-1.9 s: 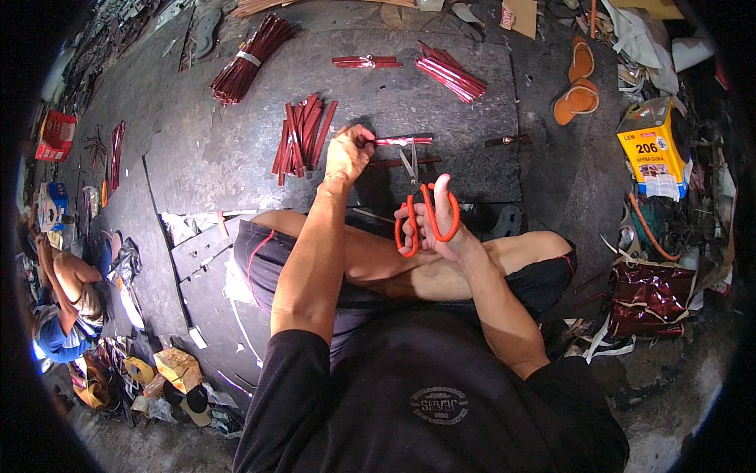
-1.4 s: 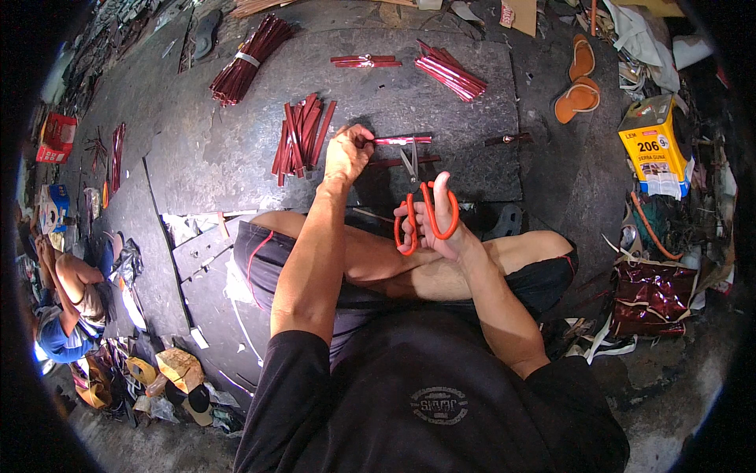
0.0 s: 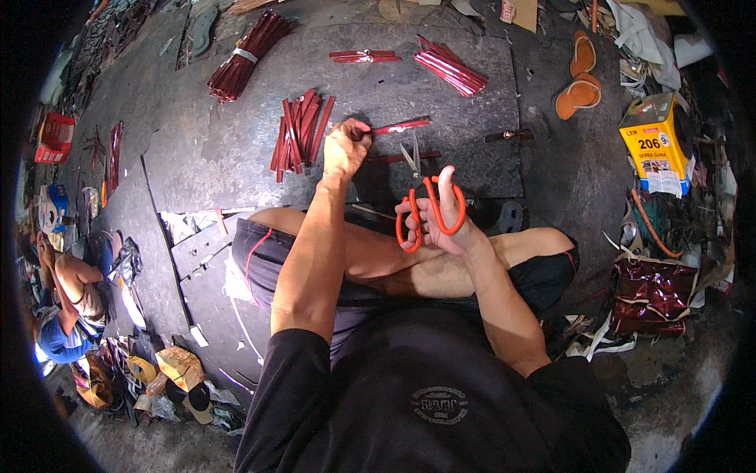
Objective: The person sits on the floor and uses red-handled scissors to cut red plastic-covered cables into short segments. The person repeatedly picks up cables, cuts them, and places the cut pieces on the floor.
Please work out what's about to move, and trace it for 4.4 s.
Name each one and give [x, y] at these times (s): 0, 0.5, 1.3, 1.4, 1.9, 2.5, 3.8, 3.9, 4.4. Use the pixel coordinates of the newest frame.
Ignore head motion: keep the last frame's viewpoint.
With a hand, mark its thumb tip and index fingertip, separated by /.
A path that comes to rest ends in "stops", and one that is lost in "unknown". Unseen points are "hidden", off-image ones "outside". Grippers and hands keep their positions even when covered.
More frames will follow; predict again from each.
red-handled scissors: [423, 192] [425, 184] [423, 195] [424, 194] [415, 190] [412, 187] [508, 125] [510, 113] [492, 163]
left hand: [370, 139]/[366, 132] [408, 167]/[411, 181] [412, 173]/[414, 195] [413, 172]/[417, 194] [401, 169]/[407, 190] [402, 166]/[406, 190] [396, 174]/[391, 173] [369, 157]/[364, 154] [370, 165]/[364, 156]
right hand: [456, 169]/[403, 213] [469, 163]/[397, 200] [467, 177]/[402, 206] [468, 176]/[400, 209] [458, 170]/[393, 205] [455, 169]/[390, 201] [491, 135]/[492, 146] [490, 126]/[497, 129] [484, 176]/[494, 173]

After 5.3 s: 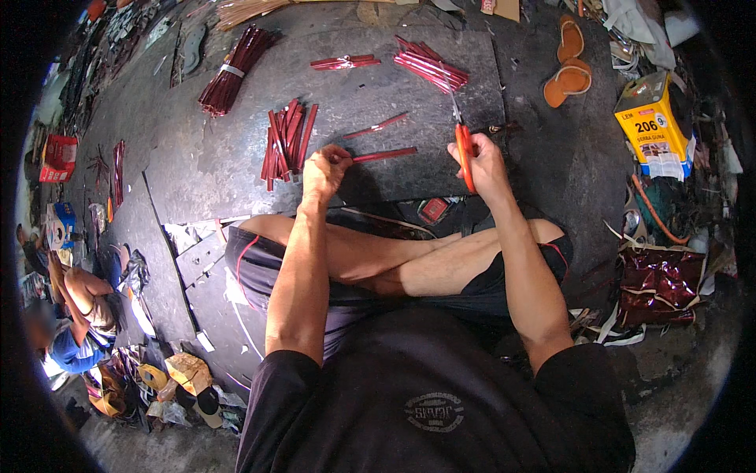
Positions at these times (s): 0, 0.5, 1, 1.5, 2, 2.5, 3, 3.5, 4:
red-handled scissors: [461, 132] [475, 121] [471, 125] [466, 127] [427, 194] [410, 202] [409, 199] [410, 198] [410, 182]
left hand: [349, 161]/[346, 156] [322, 162]/[322, 161] [332, 160]/[328, 160] [342, 160]/[337, 165] [370, 160]/[339, 160] [372, 161]/[341, 160] [373, 161]/[341, 160] [373, 162]/[342, 160] [388, 172]/[389, 183]
right hand: [449, 144]/[458, 145] [466, 131]/[467, 135] [466, 136]/[465, 147] [461, 138]/[462, 147] [453, 167]/[415, 216] [436, 173]/[398, 230] [433, 169]/[398, 227] [429, 164]/[401, 226] [423, 133]/[405, 213]

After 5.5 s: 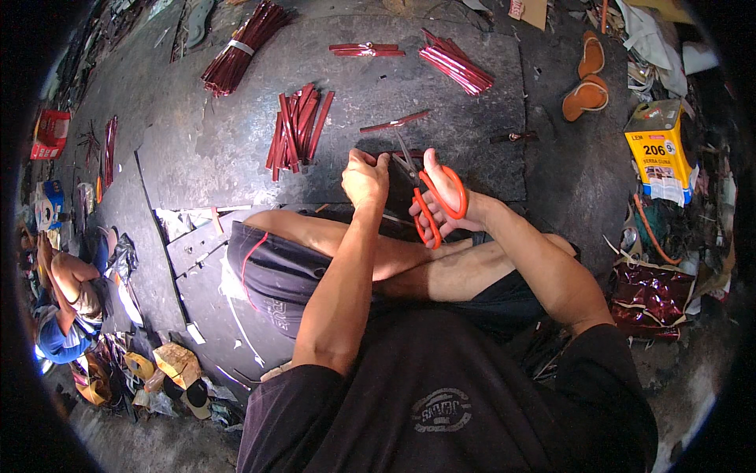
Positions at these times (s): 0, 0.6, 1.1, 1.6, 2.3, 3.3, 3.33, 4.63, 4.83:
red-handled scissors: [424, 189] [445, 198] [442, 193] [442, 194] [442, 171] [456, 201] [458, 200] [542, 142] [542, 142]
flat red strip: [399, 155] [399, 155] [399, 155] [399, 155] [399, 155] [399, 155] [399, 155] [278, 117] [246, 120]
left hand: [386, 156]/[368, 162] [386, 155]/[369, 164] [384, 156]/[370, 164] [385, 155]/[369, 164] [432, 168]/[451, 172] [383, 177]/[382, 177] [384, 174]/[383, 175] [263, 128]/[270, 114] [227, 131]/[228, 122]
right hand: [438, 149]/[417, 216] [469, 160]/[437, 226] [463, 155]/[436, 220] [460, 155]/[436, 222] [438, 118]/[439, 205] [469, 169]/[445, 230] [471, 171]/[448, 229] [512, 127]/[516, 119] [429, 109]/[432, 101]

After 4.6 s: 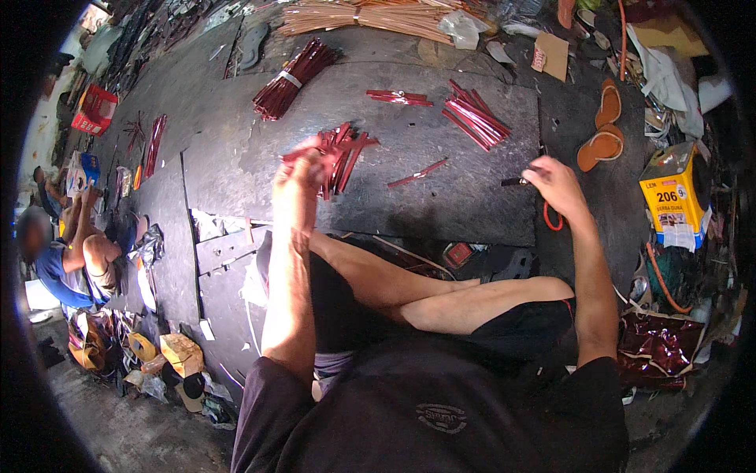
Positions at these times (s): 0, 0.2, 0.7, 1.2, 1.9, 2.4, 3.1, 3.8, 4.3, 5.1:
flat red strip: [321, 148] [294, 145] [366, 167] [447, 189] [441, 191] [447, 176] [427, 157] [413, 194] [417, 245] [429, 256]
clear bag of metal ornaments: [254, 284] [254, 284] [254, 284] [264, 278] [255, 172] [259, 165] [263, 174] stops
small metal ornament: hidden hidden hidden hidden hidden hidden hidden [416, 203] [417, 237] [425, 259]
left hand: [308, 155]/[315, 144] [275, 152]/[277, 143] [336, 173]/[338, 165] [265, 259]/[261, 257] [273, 182]/[271, 181] [267, 174]/[261, 178] [240, 155]/[243, 158] [414, 206]/[418, 199] [409, 235]/[418, 233] [408, 253]/[421, 250]
right hand: [527, 177]/[533, 170] [452, 156]/[456, 150] [384, 167]/[370, 172] [463, 196]/[457, 194] [442, 197]/[438, 193] [472, 175]/[461, 173] [454, 175]/[451, 170] [437, 216]/[440, 202] [428, 257]/[431, 226] [441, 272]/[441, 255]

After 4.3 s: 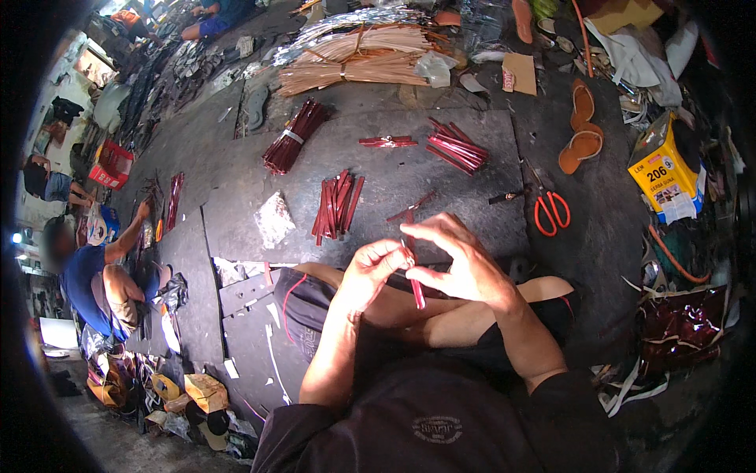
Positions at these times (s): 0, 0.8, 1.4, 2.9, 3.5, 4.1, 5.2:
flat red strip: [412, 267] [425, 275] [404, 234] [405, 237] [403, 235] [400, 235] [404, 261]
small metal ornament: [406, 257] [414, 274] [412, 236] [411, 243] [413, 239] [404, 240] [405, 262]
left hand: [399, 256]/[407, 254] [400, 271]/[411, 268] [406, 247]/[408, 241] [400, 249]/[400, 232] [404, 254]/[396, 239] [399, 251]/[392, 237] [404, 274]/[399, 254]
right hand: [415, 270]/[412, 242] [428, 281]/[424, 266] [427, 248]/[429, 240] [425, 252]/[424, 243] [419, 252]/[422, 237] [417, 250]/[417, 238] [418, 271]/[417, 253]

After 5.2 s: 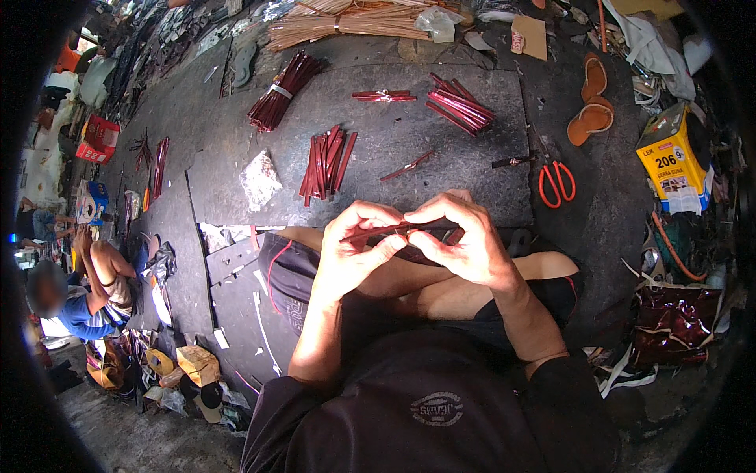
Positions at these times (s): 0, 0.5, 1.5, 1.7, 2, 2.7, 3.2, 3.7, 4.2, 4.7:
flat red strip: [400, 228] [402, 218] [402, 225] [397, 221] [403, 216] [405, 216] [395, 209] [414, 168] [414, 152] [395, 210]
small metal ornament: [402, 229] [402, 219] [403, 227] [399, 223] [406, 218] [408, 219] [399, 210] [418, 166] [414, 149] [400, 213]
left hand: [400, 242]/[394, 219] [397, 226]/[389, 213] [393, 224]/[392, 212] [385, 214]/[388, 209] [385, 216]/[389, 201] [390, 215]/[393, 208] [374, 209]/[375, 194] [375, 199]/[391, 187] [382, 199]/[395, 191] [384, 211]/[383, 194]
right hand: [416, 239]/[415, 219] [419, 229]/[419, 212] [418, 234]/[425, 225] [416, 234]/[417, 221] [424, 225]/[417, 214] [423, 227]/[414, 211] [440, 210]/[432, 201] [443, 189]/[426, 182] [440, 189]/[428, 187] [426, 218]/[424, 200]

